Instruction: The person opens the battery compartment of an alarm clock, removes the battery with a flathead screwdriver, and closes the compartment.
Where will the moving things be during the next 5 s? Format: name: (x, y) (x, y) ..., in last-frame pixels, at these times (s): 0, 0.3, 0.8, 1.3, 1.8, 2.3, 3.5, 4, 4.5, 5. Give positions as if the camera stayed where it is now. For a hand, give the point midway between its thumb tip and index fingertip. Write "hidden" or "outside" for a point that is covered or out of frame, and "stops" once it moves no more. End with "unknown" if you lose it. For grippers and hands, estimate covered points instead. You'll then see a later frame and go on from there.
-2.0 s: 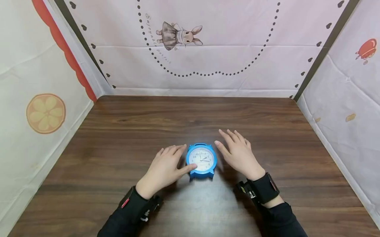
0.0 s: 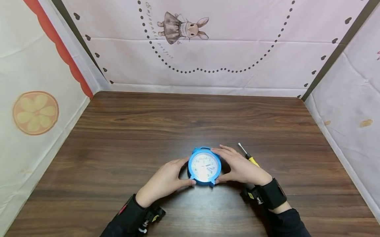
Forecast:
blue alarm clock: (204, 167) (205, 167) (208, 166) (210, 162) (208, 160) (209, 162) (207, 171) stops
blue battery cover: hidden hidden hidden hidden hidden (204, 162) (200, 168) (200, 170) (200, 169) hidden
left hand: (185, 168) (186, 168) (187, 168) (187, 171) (185, 169) (184, 168) (180, 173) (179, 174) (179, 171) (192, 171)
right hand: (205, 165) (205, 165) (209, 162) (209, 154) (210, 148) (211, 147) (208, 158) (207, 159) (209, 158) (210, 160)

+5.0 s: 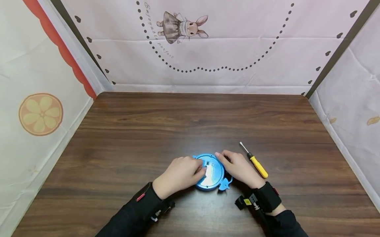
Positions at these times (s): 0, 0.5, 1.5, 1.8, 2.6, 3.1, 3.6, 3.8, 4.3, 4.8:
blue battery cover: hidden hidden hidden hidden hidden hidden hidden hidden (182, 145) (174, 146)
left hand: (192, 171) (191, 169) (189, 168) (185, 168) (185, 168) (185, 168) (186, 167) (186, 167) (171, 149) (165, 150)

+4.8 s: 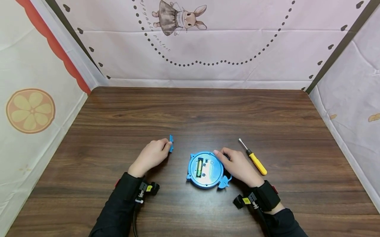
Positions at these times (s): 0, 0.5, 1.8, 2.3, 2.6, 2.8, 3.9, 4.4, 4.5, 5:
yellow-handled flathead screwdriver: (252, 157) (252, 157) (252, 157) (252, 157) (252, 157) (252, 157) (245, 152) (223, 150) (220, 148) (200, 148)
left hand: (163, 147) (161, 148) (181, 176) (180, 175) (180, 175) (180, 176) (179, 176) (176, 177) (176, 177) (174, 179)
right hand: (210, 157) (210, 157) (209, 156) (211, 156) (221, 148) (233, 145) (233, 151) (212, 153) (209, 154) (197, 152)

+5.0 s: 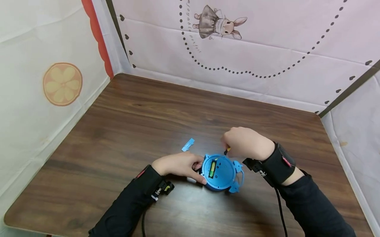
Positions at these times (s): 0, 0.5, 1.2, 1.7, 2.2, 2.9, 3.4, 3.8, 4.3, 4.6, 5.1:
yellow-handled flathead screwdriver: (228, 149) hidden hidden (229, 148) (231, 149) (233, 150) (235, 152) (238, 152) (238, 151) (237, 151) (250, 143)
right hand: (222, 153) (215, 151) (211, 148) (217, 153) (219, 153) (221, 154) (223, 156) (225, 157) (224, 156) (224, 155) (235, 145)

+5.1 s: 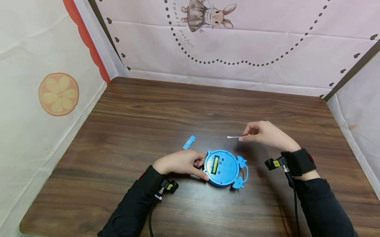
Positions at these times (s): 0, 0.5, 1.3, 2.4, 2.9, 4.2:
yellow-handled flathead screwdriver: (249, 136) (272, 135) (276, 143) (278, 145) stops
right hand: (233, 139) (255, 135) (263, 138) (264, 137) (259, 130) (213, 156)

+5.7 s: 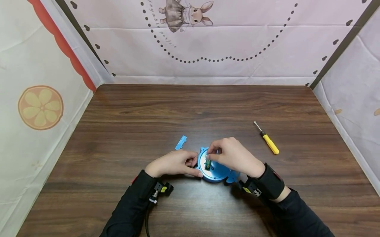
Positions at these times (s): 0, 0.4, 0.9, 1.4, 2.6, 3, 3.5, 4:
green and black battery: (208, 163) (217, 147) (231, 134) (233, 134) (237, 137) stops
right hand: (201, 156) (211, 140) (227, 127) (230, 127) stops

